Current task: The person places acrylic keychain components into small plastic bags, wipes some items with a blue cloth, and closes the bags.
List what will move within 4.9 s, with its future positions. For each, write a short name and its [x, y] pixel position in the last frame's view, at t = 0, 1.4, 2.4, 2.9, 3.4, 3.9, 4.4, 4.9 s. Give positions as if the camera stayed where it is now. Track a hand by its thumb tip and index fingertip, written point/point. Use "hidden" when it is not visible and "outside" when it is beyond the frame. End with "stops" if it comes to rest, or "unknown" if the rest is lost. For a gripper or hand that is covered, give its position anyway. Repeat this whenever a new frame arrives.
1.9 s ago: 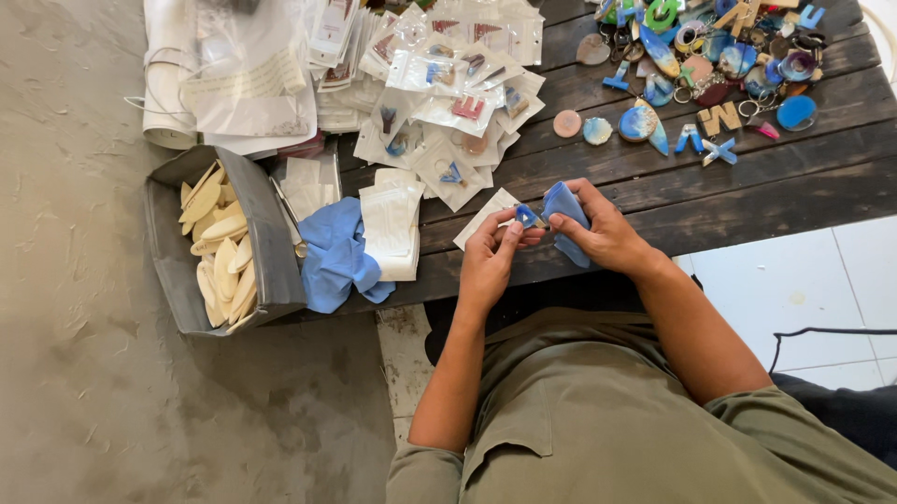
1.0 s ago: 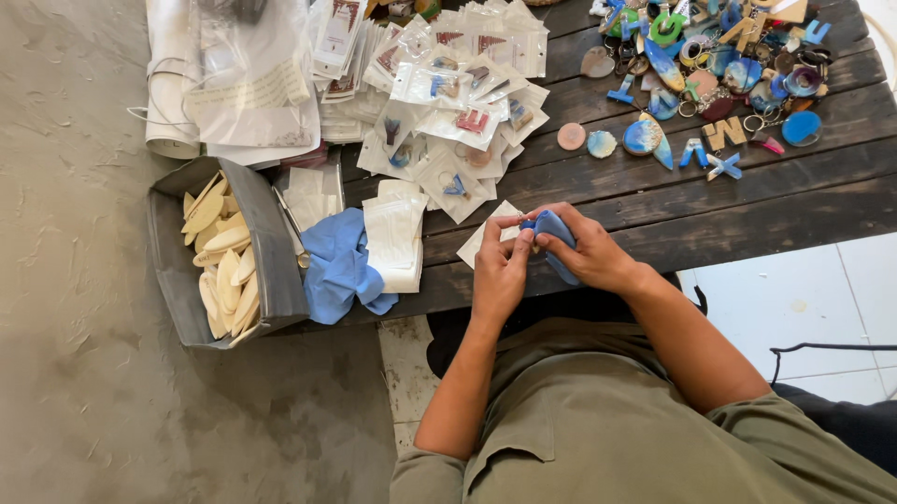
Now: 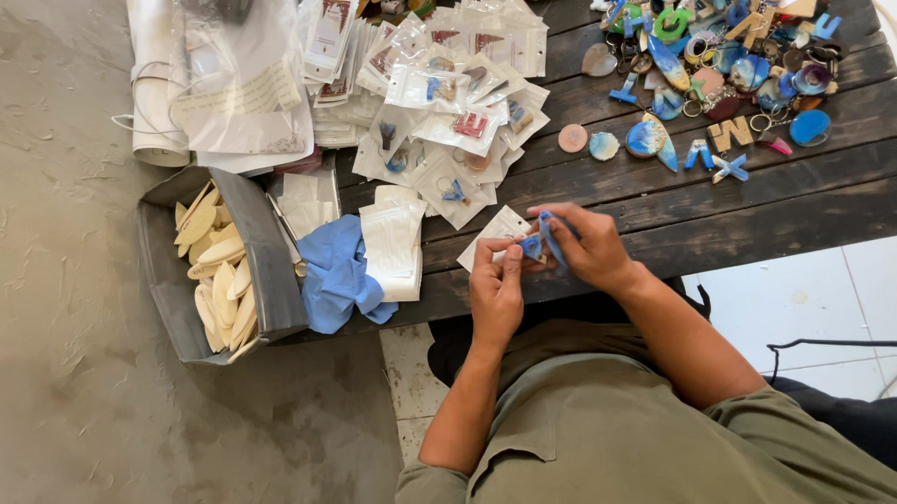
blue letter A keychain: [531, 246] [536, 241] [535, 241] [525, 237] [543, 252] [539, 288] [517, 294] [540, 261]
small blue wiping cloth: [551, 238] [559, 237] [567, 222] [573, 214] [580, 243] [596, 355] [597, 334] [584, 350]
left hand: [515, 249]/[515, 247] [527, 240]/[525, 234] [524, 234]/[526, 231] [507, 229]/[511, 228] [530, 245]/[530, 240] [521, 281]/[521, 275] [501, 290]/[502, 284] [527, 253]/[520, 244]
right hand: [547, 223]/[529, 212] [545, 235]/[535, 223] [549, 227]/[544, 223] [563, 210]/[559, 209] [561, 228]/[556, 229] [562, 260]/[560, 264] [572, 243]/[575, 239] [546, 266]/[547, 246]

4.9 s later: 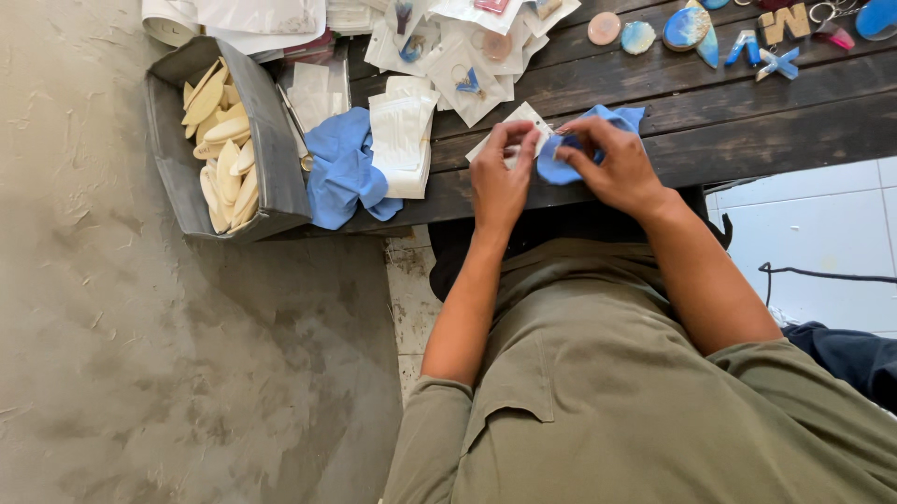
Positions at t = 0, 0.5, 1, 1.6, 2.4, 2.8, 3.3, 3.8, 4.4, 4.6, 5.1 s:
blue letter A keychain: [552, 144] [583, 139] [564, 149] [543, 167] [564, 196] [572, 209] [565, 206] stops
small blue wiping cloth: [586, 143] [606, 143] stops
small white plastic bag: [510, 137] [519, 141] [543, 156] [555, 161] [564, 187] [570, 201] [564, 198] stops
left hand: [540, 131]/[533, 123] [542, 156]/[510, 116] [563, 173]/[536, 125] [569, 174]/[549, 131] [557, 169]/[554, 167] [553, 179]/[545, 182] [549, 178]/[545, 182] [547, 184]/[538, 188] [546, 181]/[539, 182] [553, 182]/[542, 186] [555, 181]/[548, 185]
right hand: [559, 151]/[561, 128] [591, 121]/[598, 110] [574, 145]/[575, 132] [569, 169]/[558, 147] [572, 165]/[573, 159] [575, 175]/[576, 174] [575, 171]/[576, 174] [575, 178]/[575, 174] stops

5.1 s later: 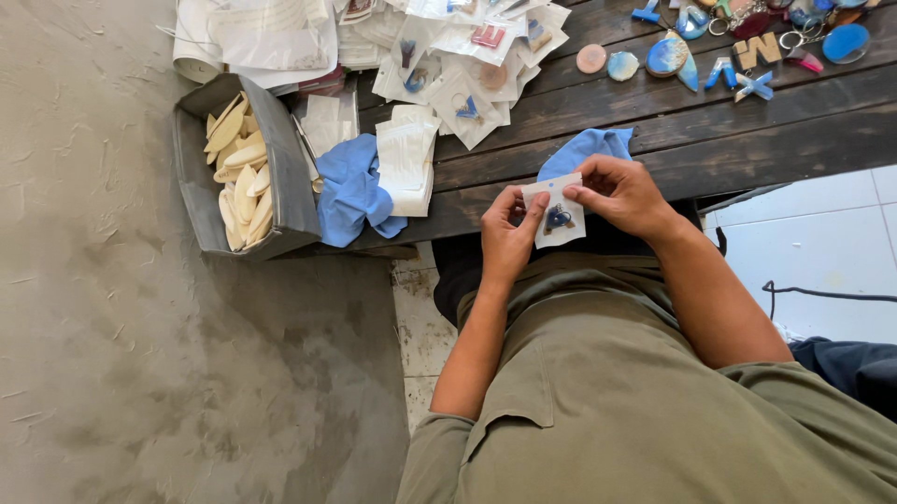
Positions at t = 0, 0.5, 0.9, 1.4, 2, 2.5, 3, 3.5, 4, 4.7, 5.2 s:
blue letter A keychain: [556, 218] [559, 216] [551, 216] [535, 174] [463, 30] stops
small white plastic bag: [555, 211] [558, 208] [549, 207] [530, 167] [459, 31] stops
small white plastic bag: hidden hidden hidden hidden hidden [398, 146] [536, 193] [570, 147] [569, 150] [574, 162] [572, 163]
left hand: [550, 195]/[543, 200] [547, 199]/[538, 193] [540, 192]/[538, 199] [495, 163]/[497, 168] [398, 73]/[396, 61] [386, 145]/[371, 146] [522, 179]/[522, 181] [583, 193]/[563, 191] [563, 189]/[564, 196] [562, 197]/[559, 199] [558, 195]/[554, 205]
right hand: [567, 190]/[570, 183] [567, 190]/[569, 186] [569, 184]/[569, 183] [597, 150]/[590, 152] [595, 155]/[593, 158] [590, 158]/[583, 157] [575, 175]/[564, 160] [568, 188]/[575, 185] [567, 193]/[574, 189] [567, 191]/[564, 202] [564, 195]/[564, 200]

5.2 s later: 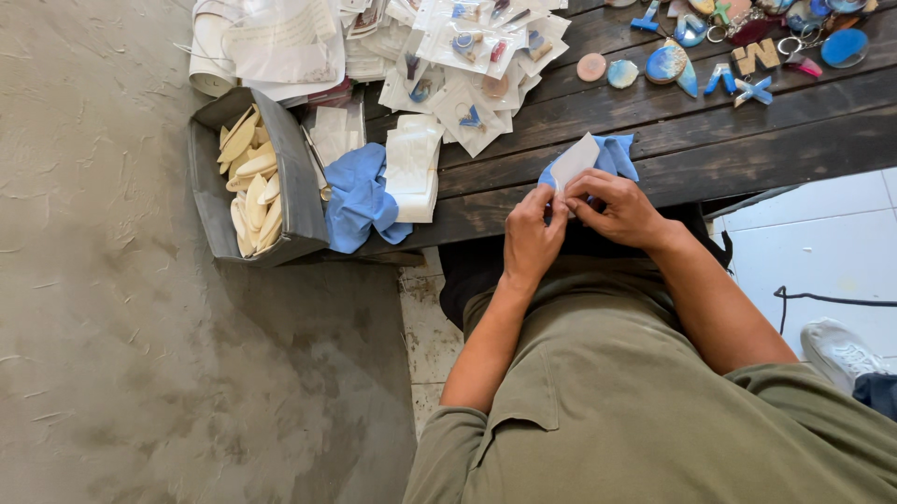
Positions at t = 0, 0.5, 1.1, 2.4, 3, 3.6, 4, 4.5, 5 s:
small white plastic bag: [573, 167] [570, 165] [569, 165] [566, 218] [543, 232] [564, 190] [554, 196] stops
left hand: [559, 198]/[555, 208] [562, 201]/[553, 212] [559, 202]/[551, 210] [543, 204]/[546, 169] [546, 182]/[549, 159] [564, 194]/[575, 184] [569, 202]/[571, 180] [570, 193]/[566, 179] [569, 193]/[563, 180]
right hand: [566, 198]/[565, 203] [569, 200]/[567, 205] [568, 204]/[566, 195] [554, 194]/[550, 188] [555, 205]/[563, 202] [582, 185]/[574, 203] [580, 197]/[565, 206] [581, 174]/[572, 191] [578, 172]/[572, 191]

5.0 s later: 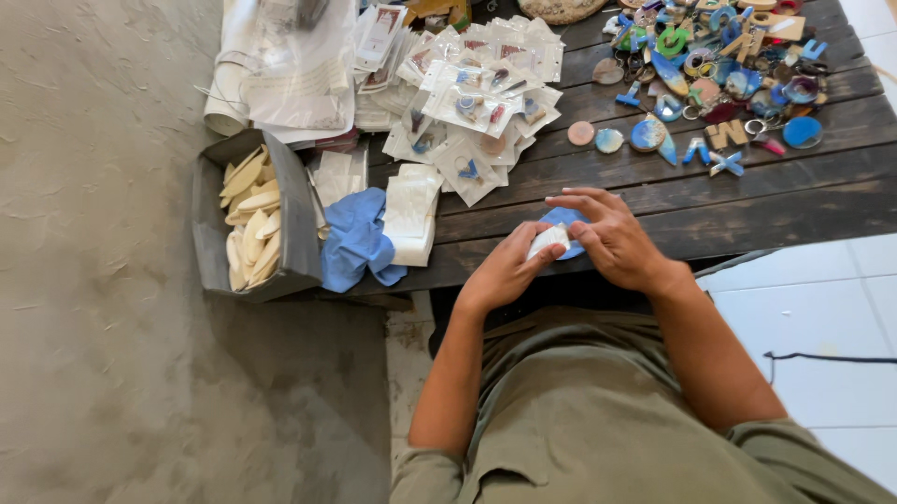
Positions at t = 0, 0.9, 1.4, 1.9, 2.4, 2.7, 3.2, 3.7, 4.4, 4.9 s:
small white plastic bag: [548, 244] [516, 247] [527, 253] [522, 254] [530, 255] [535, 254] [532, 261] stops
blue resin keychain with metal ring: hidden hidden hidden [754, 19] [561, 199] [549, 220] [533, 244] [534, 238] [535, 238] [535, 250]
left hand: [563, 245]/[557, 233] [513, 228]/[532, 240] [516, 234]/[544, 235] [501, 225]/[550, 232] [511, 216]/[556, 242] [525, 212]/[560, 243] [514, 216]/[559, 242] [553, 238]/[556, 248] [544, 240]/[549, 250] [541, 237]/[551, 244]
right hand: [572, 226]/[566, 244] [731, 59]/[744, 19] [705, 72]/[725, 50] [734, 11]/[741, 25] [571, 199]/[559, 195] [560, 227]/[560, 215] [550, 224]/[539, 230] [551, 225]/[541, 224] [566, 197]/[561, 184] [542, 230]/[540, 222]

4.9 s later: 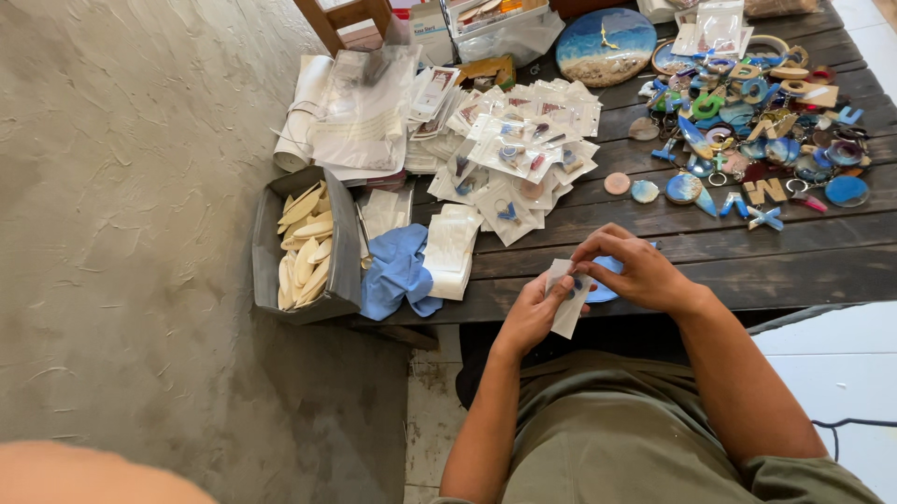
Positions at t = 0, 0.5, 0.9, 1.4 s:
left hand: [579, 274]/[588, 283] [570, 275]/[590, 268] [570, 270]/[598, 273] [557, 266]/[564, 266]
right hand: [579, 269]/[577, 261] [578, 276]/[572, 261] [579, 278]/[565, 238] [580, 266]/[580, 253]

